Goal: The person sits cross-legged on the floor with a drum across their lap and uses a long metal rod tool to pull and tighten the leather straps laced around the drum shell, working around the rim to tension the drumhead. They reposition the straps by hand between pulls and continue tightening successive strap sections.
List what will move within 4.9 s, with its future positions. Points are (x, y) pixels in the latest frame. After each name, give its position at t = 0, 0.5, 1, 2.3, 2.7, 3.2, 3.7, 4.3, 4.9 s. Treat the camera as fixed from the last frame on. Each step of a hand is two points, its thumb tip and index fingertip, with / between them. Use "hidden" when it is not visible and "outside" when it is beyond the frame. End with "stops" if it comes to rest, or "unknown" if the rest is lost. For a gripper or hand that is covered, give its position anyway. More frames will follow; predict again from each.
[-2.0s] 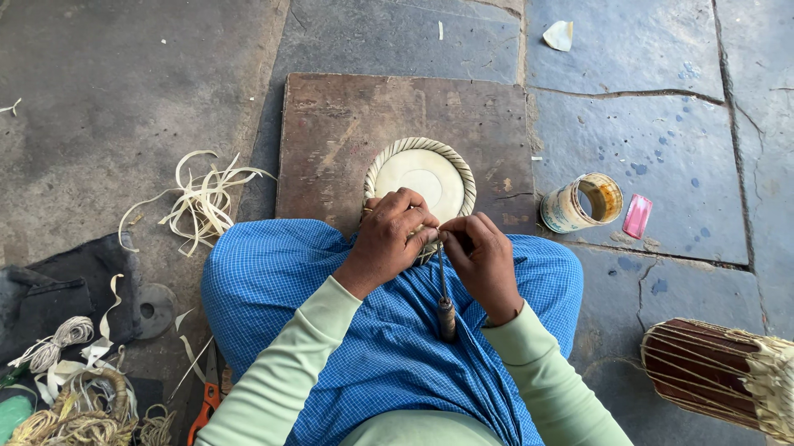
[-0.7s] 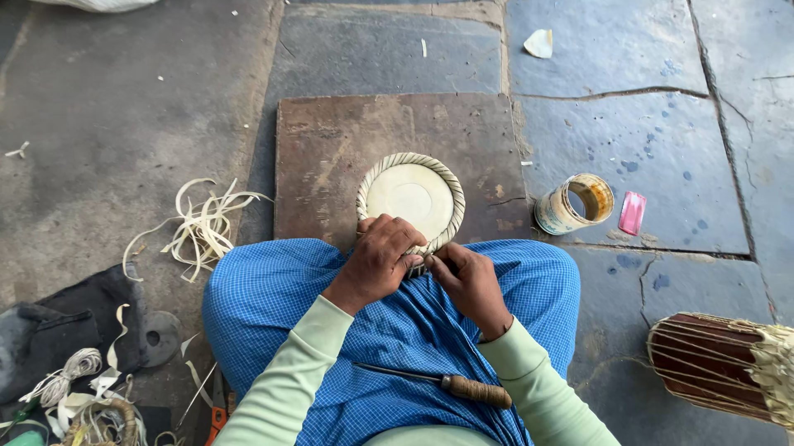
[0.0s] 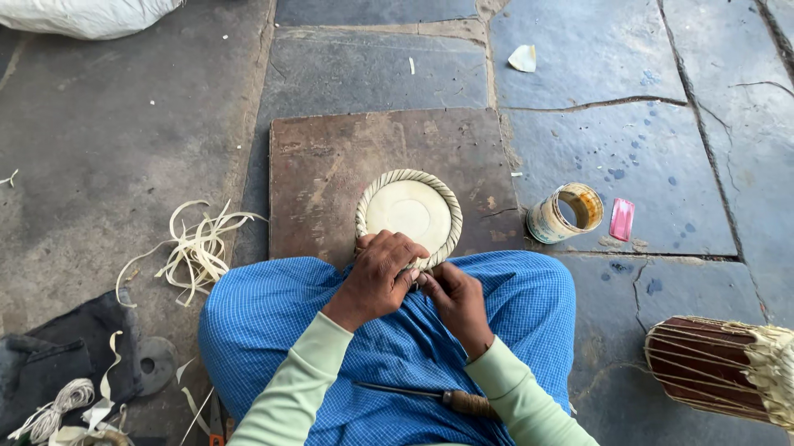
small drum with cream head and braided rim: (409, 222) (408, 223) (408, 221) (420, 222) (423, 218) (408, 227) (411, 232) (405, 247) (383, 243)
long metal awl with wooden handle: (444, 396) (444, 396) (444, 396) (519, 290) (426, 257) (430, 189) (526, 247) (502, 249) (638, 228)
left hand: (414, 273)/(425, 255) (413, 281)/(422, 260) (420, 277)/(425, 252) (382, 214)/(371, 185) (376, 210)/(379, 181) (378, 214)/(367, 175) (353, 197)/(381, 178) (346, 208)/(374, 191) (339, 240)/(333, 212)
right hand: (419, 279)/(428, 284) (424, 282)/(427, 288) (429, 280)/(429, 285) (469, 258)/(470, 281) (396, 251)/(400, 251) (405, 200)/(407, 199) (510, 257)/(513, 233) (494, 280)/(499, 235) (665, 257)/(698, 252)

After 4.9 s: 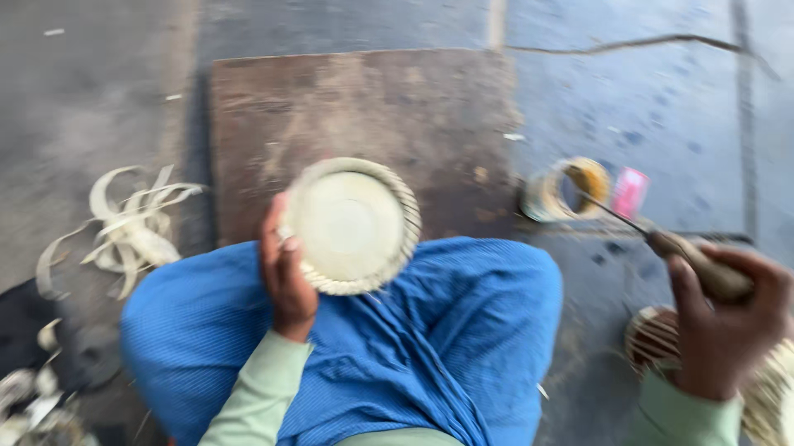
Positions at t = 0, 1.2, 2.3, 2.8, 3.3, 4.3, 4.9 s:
long metal awl with wooden handle: (651, 235) (536, 180) (280, 193) (333, 235) stops
long cream leather strap: hidden hidden hidden hidden (90, 218) outside (206, 304)
loose tangle of cream leather strips: (127, 227) (127, 227) (127, 227) (127, 227) (142, 230) (66, 300) (138, 285)
left hand: (288, 238)/(282, 199) (363, 282)/(375, 254) (353, 271)/(362, 239) (376, 256)/(374, 246) (68, 202)/(65, 202) outside (194, 346)/(192, 318)
right hand: (676, 269)/(716, 268) (550, 152)/(575, 140) (276, 107)/(295, 126) (409, 135)/(414, 147) (466, 210)/(467, 206) (441, 215)/(437, 212) (215, 273)/(191, 251)

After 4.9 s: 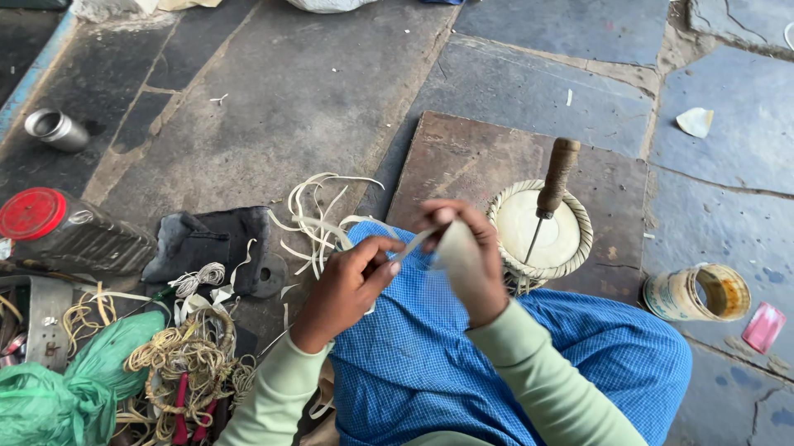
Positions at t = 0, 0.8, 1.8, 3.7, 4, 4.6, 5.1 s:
long cream leather strap: (419, 240) (599, 344) (651, 390) (505, 344) (489, 361) (463, 376) (471, 389)
left hand: (395, 267)/(399, 249) (451, 394)/(455, 389) (589, 420)/(590, 415) (351, 395)/(350, 396) (466, 369)/(473, 330) (494, 297)/(492, 297) (503, 308)/(504, 305)
right hand: (446, 216)/(425, 203) (768, 293)/(743, 290) (685, 308)/(704, 321) (752, 296)/(738, 303) (534, 372)/(538, 368) (594, 298)/(599, 312) (577, 301)/(584, 314)

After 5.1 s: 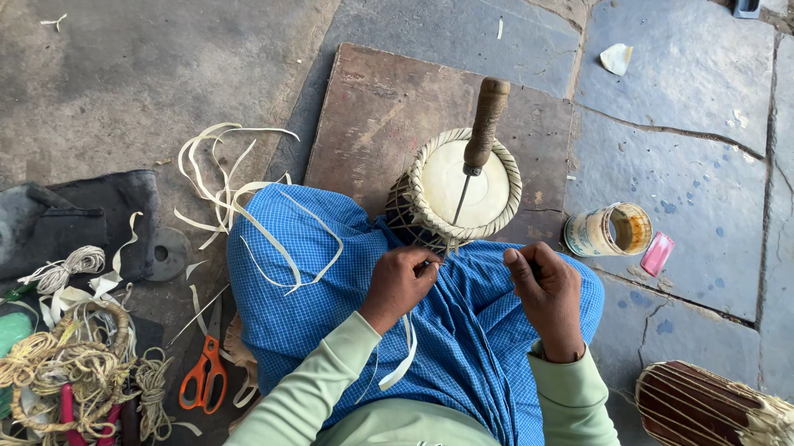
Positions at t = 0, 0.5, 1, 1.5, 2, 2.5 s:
long metal awl with wooden handle: (471, 168) (471, 168) (471, 168) (471, 168) (475, 160) (498, 166)
left hand: (436, 265)/(437, 262) (438, 263)/(439, 259) (429, 262)/(431, 260) (440, 262)/(441, 257) (442, 266)/(441, 262) (439, 264)/(423, 246)
right hand: (507, 255)/(514, 266) (494, 229)/(502, 241) (496, 177)/(506, 191) (497, 148)/(507, 151) (474, 108)/(502, 68) (532, 110)/(514, 80)

